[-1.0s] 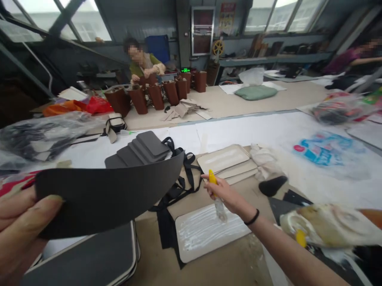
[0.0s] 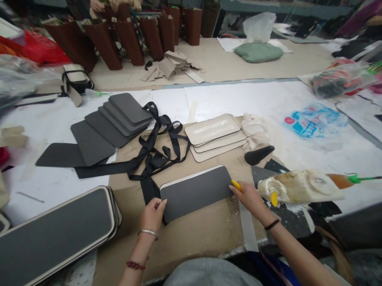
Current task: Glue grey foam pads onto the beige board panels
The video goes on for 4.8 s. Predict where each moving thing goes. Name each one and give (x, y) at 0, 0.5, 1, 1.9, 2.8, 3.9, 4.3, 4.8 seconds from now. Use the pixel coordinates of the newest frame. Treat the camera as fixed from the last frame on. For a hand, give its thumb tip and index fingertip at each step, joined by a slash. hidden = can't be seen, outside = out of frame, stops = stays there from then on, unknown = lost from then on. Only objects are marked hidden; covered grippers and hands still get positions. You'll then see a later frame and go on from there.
yellow-handled glue brush: (236, 186) (234, 184) (235, 184) (232, 182) (229, 177) (236, 173) (237, 176) (235, 177)
beige board panel: (195, 184) (195, 184) (195, 184) (195, 184) (195, 184) (197, 189) (198, 192) (195, 196)
left hand: (167, 199)/(162, 209) (167, 198)/(165, 206) (167, 198)/(165, 205) (167, 201)/(174, 196) (179, 204)/(173, 196) (178, 204)/(173, 196) (162, 197)/(159, 198) (162, 198)/(160, 204)
right hand: (232, 187)/(234, 190) (229, 184)/(233, 187) (229, 185)/(232, 186) (229, 185)/(232, 186) (222, 178)/(227, 183) (231, 173)/(232, 177) (228, 178)/(231, 184) (226, 180)/(231, 186)

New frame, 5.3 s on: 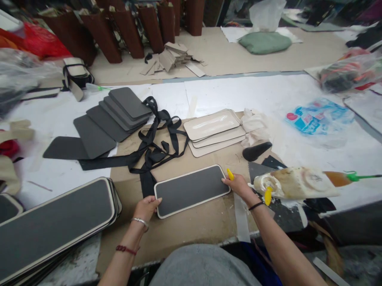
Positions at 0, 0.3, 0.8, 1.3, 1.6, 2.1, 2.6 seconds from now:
yellow-handled glue brush: (231, 176) (232, 176) (235, 178) (227, 175) (110, 212) (107, 201) (107, 194)
grey foam pad: (192, 191) (195, 189) (196, 191) (167, 193) outside (23, 241) (48, 228)
beige board panel: (192, 191) (195, 190) (195, 191) (170, 191) (13, 243) (40, 234) (61, 224)
left hand: (166, 197)/(159, 204) (165, 198)/(158, 204) (166, 198)/(159, 205) (98, 215)/(99, 223) outside outside (23, 245)/(16, 221)
right hand: (225, 180)/(229, 184) (224, 179)/(228, 182) (226, 180)/(230, 184) (210, 179)/(215, 177) (79, 207)/(104, 201) (92, 205)/(100, 206) (98, 198)/(110, 195)

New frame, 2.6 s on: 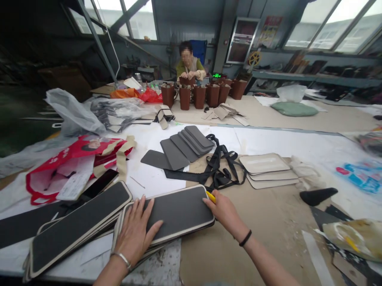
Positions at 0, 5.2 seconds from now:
yellow-handled glue brush: (211, 198) (285, 184)
grey foam pad: (199, 137) (261, 207)
left hand: (157, 221)/(151, 201) (246, 217)/(242, 202)
right hand: (207, 199)/(211, 200) (279, 171)/(284, 173)

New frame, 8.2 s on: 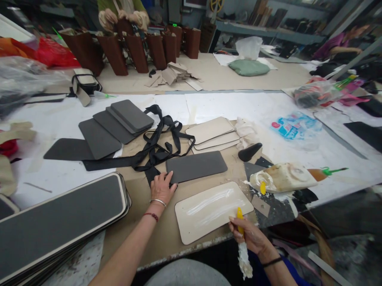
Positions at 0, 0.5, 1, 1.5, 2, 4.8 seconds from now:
yellow-handled glue brush: (242, 238) (242, 235) (217, 201) (189, 193) (238, 184) (284, 179)
beige board panel: (213, 211) (205, 201) (204, 196) stops
left hand: (174, 183)/(172, 173) (167, 210)/(172, 200) (158, 192)/(159, 185) (171, 218)/(172, 208) (171, 217)/(173, 207) (179, 218)/(178, 201)
right hand: (230, 217)/(232, 229) (228, 207)/(226, 218) (223, 188)/(212, 194) (185, 191)/(189, 191) (234, 180)/(235, 183) (283, 174)/(280, 175)

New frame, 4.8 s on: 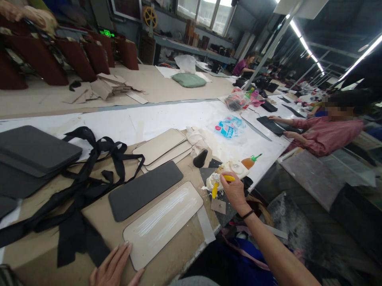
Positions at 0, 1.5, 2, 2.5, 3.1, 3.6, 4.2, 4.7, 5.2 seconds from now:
yellow-handled glue brush: (226, 179) (198, 198) (187, 200) (137, 257) (186, 207) (185, 205) (133, 265) (149, 264) (178, 237)
right hand: (224, 175)/(223, 176) (196, 199)/(197, 197) (186, 200)/(185, 197) (138, 256)/(125, 258) (186, 207)/(179, 206) (185, 207)/(179, 205) (136, 265)/(122, 273) (149, 268)/(145, 264) (179, 239)/(177, 236)

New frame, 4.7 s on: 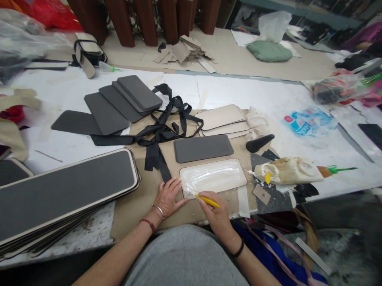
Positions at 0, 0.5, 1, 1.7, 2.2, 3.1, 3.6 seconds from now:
yellow-handled glue brush: (203, 199) (226, 195) (257, 191) (243, 180) (252, 180) (233, 174) (236, 132)
left hand: (185, 199)/(183, 185) (184, 198)/(182, 185) (185, 197)/(183, 185) (185, 197)/(184, 185) (184, 197)/(183, 185) (181, 196)/(181, 184) (189, 164)/(187, 156)
right hand: (203, 200)/(200, 197) (227, 197)/(225, 194) (256, 192)/(254, 188) (240, 179)/(236, 175) (245, 180)/(244, 178) (228, 174)/(228, 172) (233, 130)/(230, 135)

